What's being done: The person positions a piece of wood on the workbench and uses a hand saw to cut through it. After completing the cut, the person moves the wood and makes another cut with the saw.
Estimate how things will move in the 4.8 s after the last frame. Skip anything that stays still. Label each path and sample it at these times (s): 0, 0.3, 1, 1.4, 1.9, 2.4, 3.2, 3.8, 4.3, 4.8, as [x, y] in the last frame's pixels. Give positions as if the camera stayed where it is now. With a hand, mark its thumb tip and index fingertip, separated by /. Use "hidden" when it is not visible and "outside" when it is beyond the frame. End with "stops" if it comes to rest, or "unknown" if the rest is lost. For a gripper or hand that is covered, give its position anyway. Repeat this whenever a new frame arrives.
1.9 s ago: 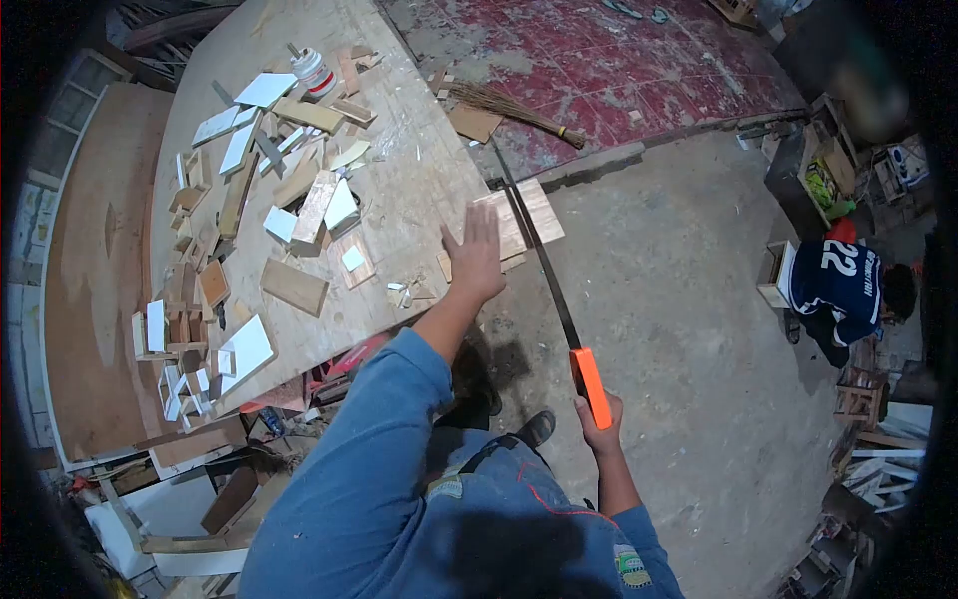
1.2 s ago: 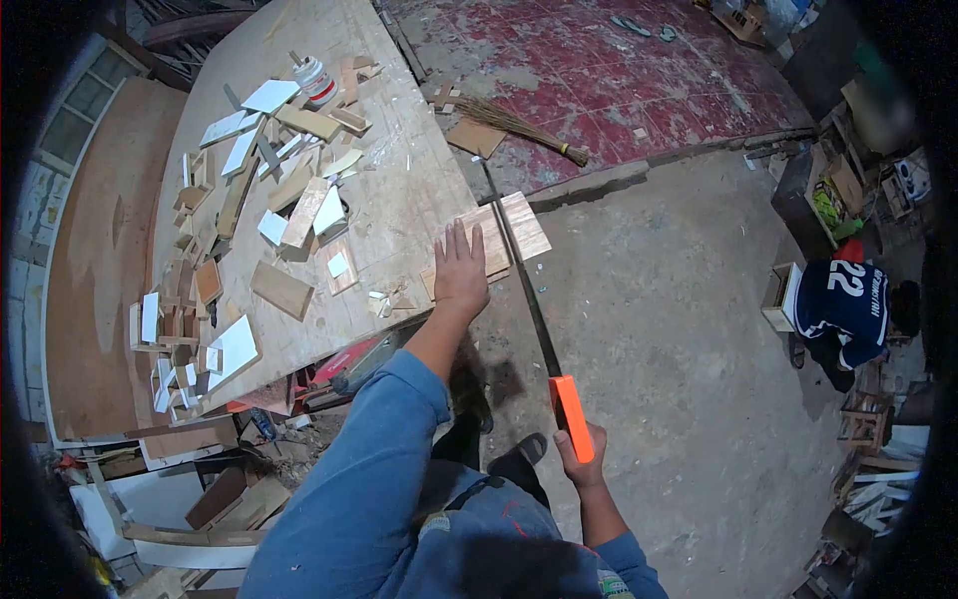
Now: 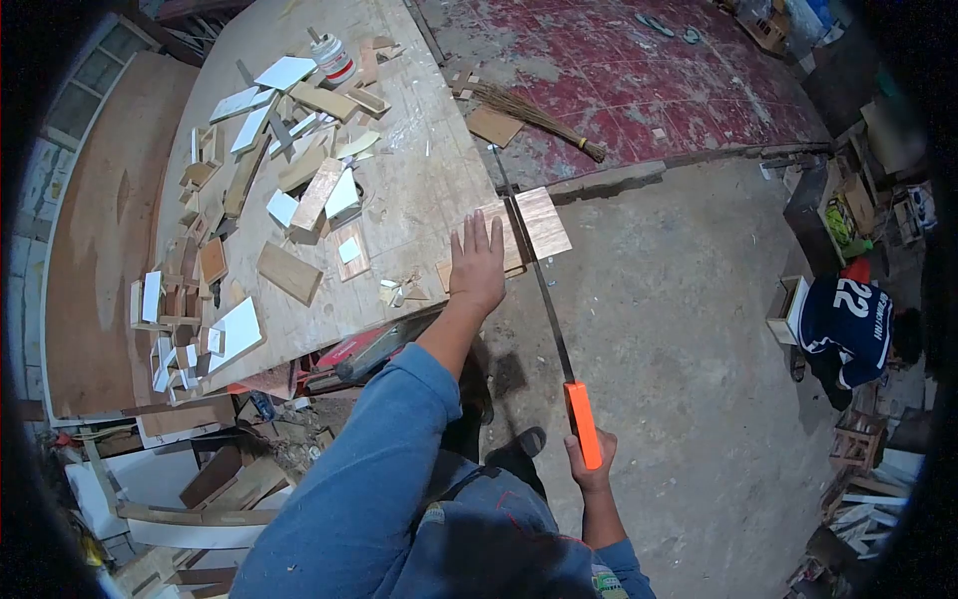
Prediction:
hand saw with orange handle: [557, 332] [559, 329] [544, 325] [560, 317] [556, 322] [555, 320] [569, 365] [550, 405] [504, 314] [500, 201]
L-shaped plywood piece: [510, 237] [510, 239] [509, 238] [510, 238] [509, 238] [510, 239] [510, 238] [496, 245] [478, 244] [485, 229]
left hand: [492, 264]/[493, 219] [492, 264]/[493, 220] [493, 264]/[493, 221] [493, 259]/[493, 218] [492, 270]/[494, 218] [492, 266]/[495, 219] [492, 263]/[494, 219] [489, 291]/[484, 221] [481, 279]/[461, 217] [466, 260]/[449, 214]
right hand: [563, 436]/[578, 444] [563, 433]/[575, 441] [543, 432]/[557, 436] [578, 421]/[579, 432] [562, 424]/[573, 432] [563, 420]/[575, 431] [582, 479]/[584, 488] [546, 525]/[561, 534] [504, 451]/[518, 457] [561, 315]/[576, 321]

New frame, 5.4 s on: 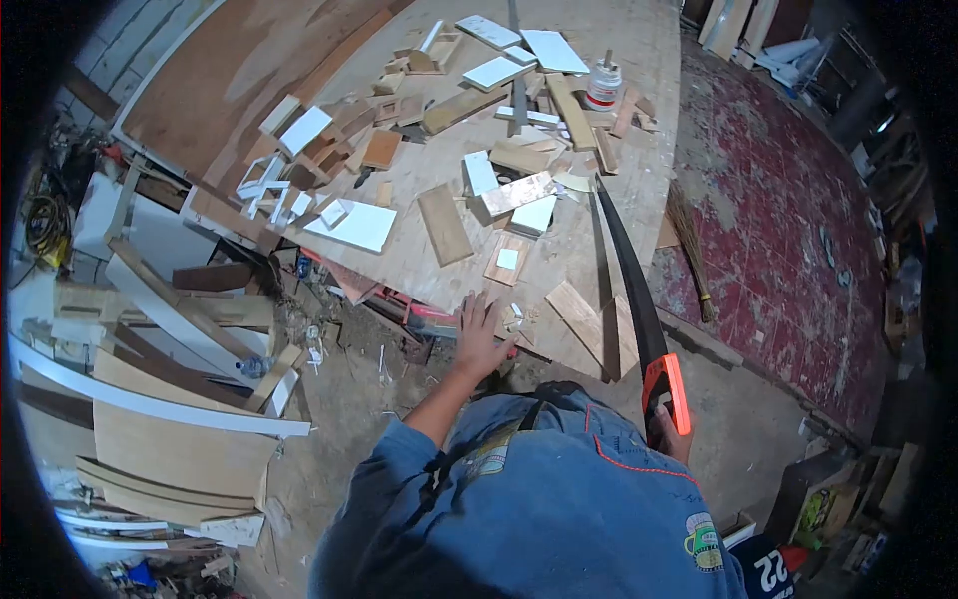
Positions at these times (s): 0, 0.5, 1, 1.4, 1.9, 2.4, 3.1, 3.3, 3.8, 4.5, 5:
hand saw with orange handle: [642, 311] [633, 320] [632, 351] [631, 383] [671, 403] [699, 409] [623, 423] [590, 433] [556, 444] [569, 447] [585, 453]
L-shaped plywood piece: [602, 328] [602, 328] [602, 328] [602, 328] [611, 333] [608, 332] [606, 334] [605, 336] [602, 341] [607, 345] [613, 348]
bunch of small wood chips: [518, 319] [522, 314] [531, 298] [538, 251] [553, 244] stops
left hand: [513, 339]/[499, 297] [531, 331]/[526, 296] [530, 313]/[533, 304] [539, 262]/[545, 254] [592, 351]/[635, 310] [609, 356]/[646, 309] [592, 361]/[622, 313] unknown
right hand: [657, 411]/[660, 417] [632, 421]/[637, 426] [593, 443]/[594, 453] [575, 457]/[574, 469] [612, 473]/[609, 482] [656, 476]/[656, 483] [548, 479]/[543, 490] [507, 483]/[501, 497] [486, 488]/[487, 498] [499, 495]/[501, 503] [519, 507]/[519, 513]

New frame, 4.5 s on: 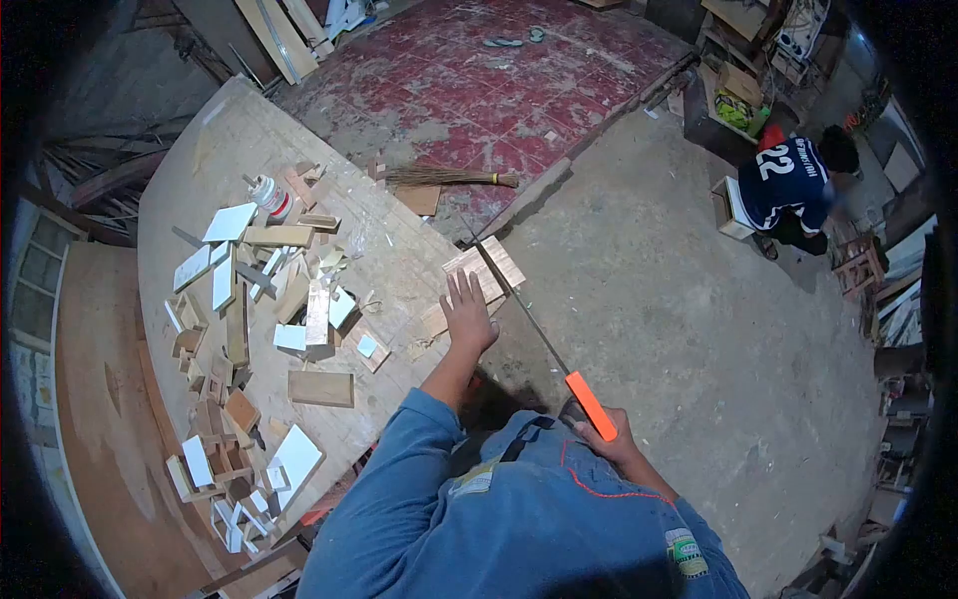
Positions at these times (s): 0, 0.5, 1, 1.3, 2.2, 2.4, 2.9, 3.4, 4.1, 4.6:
hand saw with orange handle: [549, 347] [561, 333] [565, 329] [558, 330] [563, 317] [562, 312] [547, 335] [546, 337] [560, 311] [557, 323]
right hand: [577, 428]/[589, 429] [598, 412]/[606, 413] [609, 409]/[619, 402] [603, 415]/[610, 408] [612, 392]/[622, 389] [617, 379]/[624, 378] [602, 409]/[611, 402] [600, 413]/[607, 402] [614, 380]/[626, 383] [607, 395]/[614, 389]

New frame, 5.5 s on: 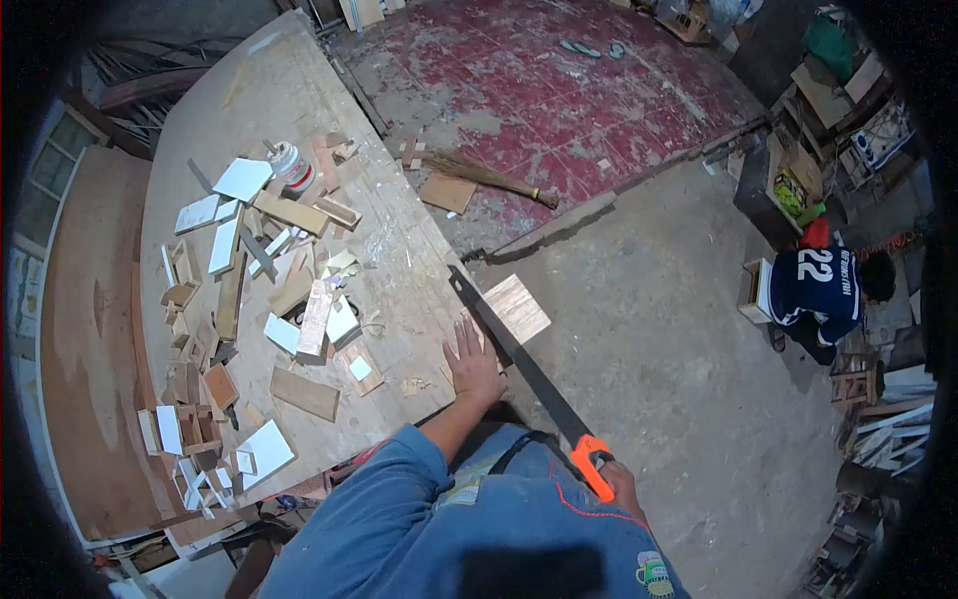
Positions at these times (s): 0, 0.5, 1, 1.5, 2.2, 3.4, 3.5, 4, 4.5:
hand saw with orange handle: [549, 395] [571, 389] [577, 389] [566, 408] [569, 404] [565, 408] [564, 408] stops
left hand: [501, 377]/[482, 331] [504, 372]/[484, 322] [489, 358]/[482, 320] [493, 362]/[483, 324] [491, 360]/[482, 321] [498, 374]/[484, 329] [503, 375]/[485, 327] [503, 368]/[482, 317] unknown
right hand: [582, 483]/[596, 478] [614, 463]/[616, 462] [609, 461]/[619, 462] [597, 481]/[608, 480] [603, 476]/[612, 477] [594, 483]/[601, 485] [593, 484]/[601, 485] [585, 489]/[594, 489] [583, 487]/[588, 484]

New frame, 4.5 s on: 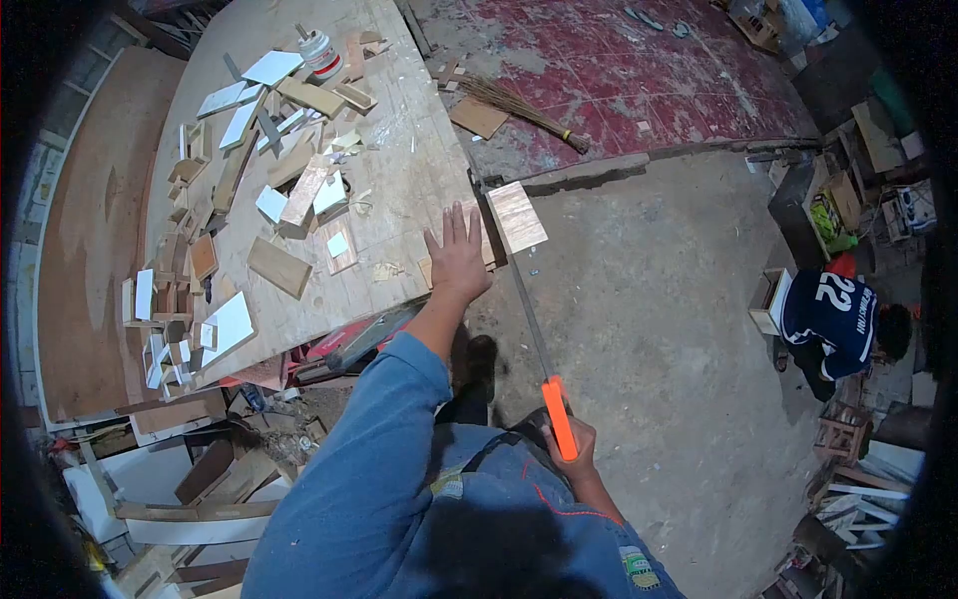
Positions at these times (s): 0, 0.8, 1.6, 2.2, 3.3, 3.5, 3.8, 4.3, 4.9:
hand saw with orange handle: [534, 332] [539, 332] [536, 332] [541, 318] [531, 318] [528, 317] [532, 320] [550, 312] [550, 308]
right hand: [544, 427]/[550, 425] [549, 425]/[560, 433] [551, 431]/[559, 432] [550, 412]/[559, 420] [539, 424]/[552, 424] [532, 431]/[544, 422] [535, 429]/[545, 423] [576, 411]/[575, 419] [577, 405]/[570, 414]

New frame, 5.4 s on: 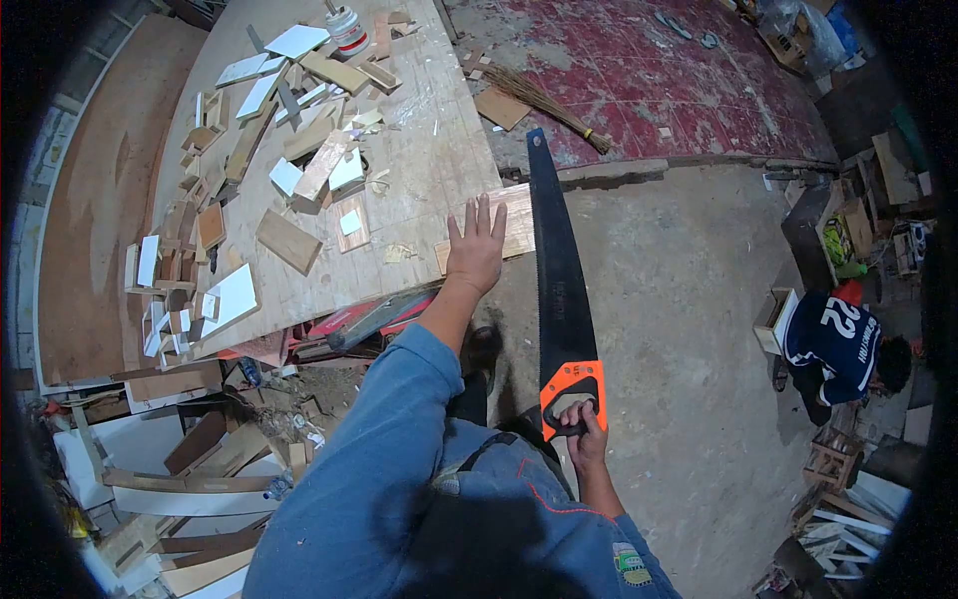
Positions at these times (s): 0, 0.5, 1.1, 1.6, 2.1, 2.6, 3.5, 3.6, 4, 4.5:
hand saw with orange handle: [564, 304] [548, 318] [540, 321] [550, 317] [548, 314] [553, 319] [585, 383] [582, 367] [551, 313] [544, 309]
right hand: [591, 401]/[580, 411] [546, 421]/[557, 422] [542, 427]/[554, 429] [552, 415]/[559, 419] [550, 412]/[558, 422] [558, 417]/[567, 430] [582, 495]/[590, 500] [575, 480]/[588, 484] [550, 411]/[558, 415] [547, 409]/[557, 412]

